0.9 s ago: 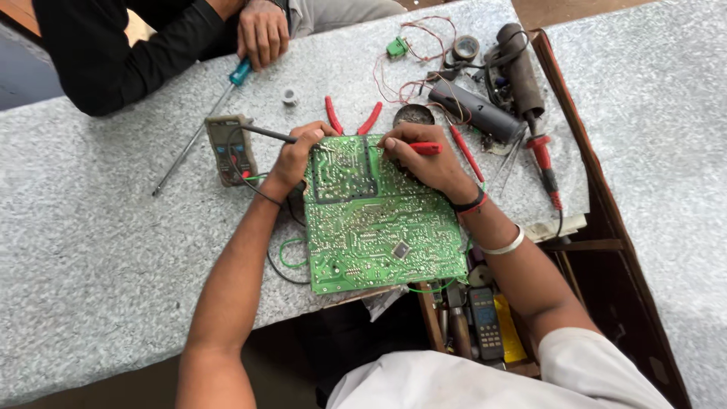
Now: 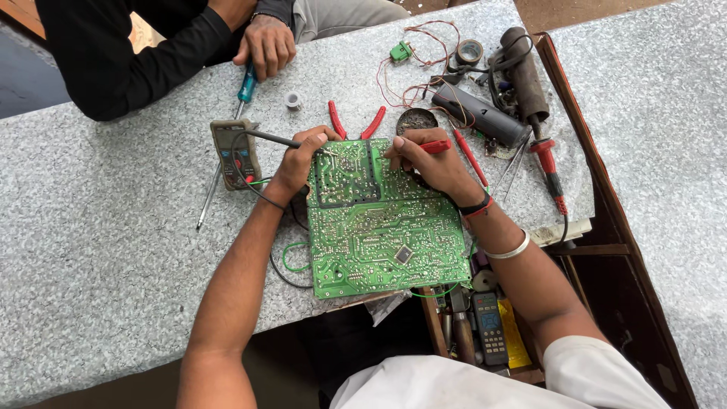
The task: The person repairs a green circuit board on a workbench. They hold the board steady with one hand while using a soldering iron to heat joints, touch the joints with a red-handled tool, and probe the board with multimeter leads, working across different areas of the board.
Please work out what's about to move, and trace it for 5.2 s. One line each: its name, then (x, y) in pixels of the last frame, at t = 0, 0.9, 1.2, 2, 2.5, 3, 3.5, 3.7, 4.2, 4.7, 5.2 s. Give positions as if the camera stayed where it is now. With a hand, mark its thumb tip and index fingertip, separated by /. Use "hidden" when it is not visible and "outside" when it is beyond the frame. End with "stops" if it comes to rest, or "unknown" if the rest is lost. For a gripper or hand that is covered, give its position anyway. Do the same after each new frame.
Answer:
red multimeter probe: (423, 149) (421, 150) (422, 151) (422, 148) (422, 149) (420, 150) (422, 150) (422, 151) (446, 137) (431, 144) (436, 153)
left hand: (322, 136)/(339, 147) (321, 137)/(338, 149) (321, 137)/(339, 149) (323, 133)/(341, 145) (323, 137)/(340, 149) (323, 137)/(340, 149) (322, 136)/(326, 154) (323, 135)/(328, 153) (327, 137)/(327, 156) stops
right hand: (396, 139)/(390, 157) (393, 142)/(387, 156) (394, 141)/(387, 156) (394, 138)/(386, 152) (395, 141)/(388, 156) (393, 141)/(386, 154) (394, 142)/(387, 155) (394, 142)/(386, 155) (419, 122)/(404, 137) (406, 134)/(395, 145) (420, 159)/(408, 160)

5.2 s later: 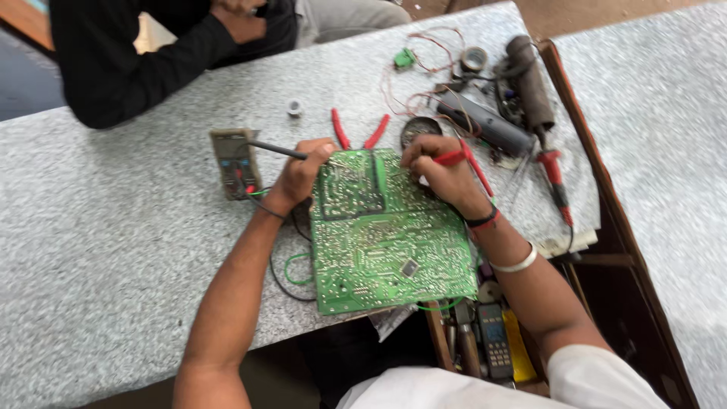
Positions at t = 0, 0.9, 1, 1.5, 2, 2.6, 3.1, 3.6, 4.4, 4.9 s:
black multimeter probe: (289, 152) (291, 155) (290, 154) (288, 161) (274, 165) (279, 161) (284, 156) (288, 154) stops
red multimeter probe: (438, 160) (435, 157) (436, 156) (434, 160) (422, 165) (443, 146) (427, 153) (428, 152) (429, 155) (438, 156)
left hand: (328, 144)/(324, 165) (325, 143)/(315, 163) (326, 142)/(315, 163) (321, 143)/(307, 160) (313, 149)/(298, 168) (313, 145)/(302, 164) (320, 141)/(307, 161) (323, 144)/(316, 153) (321, 148)/(315, 151) (321, 156)/(320, 153)
right hand: (422, 166)/(410, 166) (412, 157)/(403, 160) (412, 156)/(403, 160) (411, 161)/(401, 165) (400, 167)/(391, 169) (425, 137)/(407, 129) (406, 151)/(388, 156) (408, 149)/(390, 154) (406, 154)/(390, 158) (413, 154)/(396, 156)

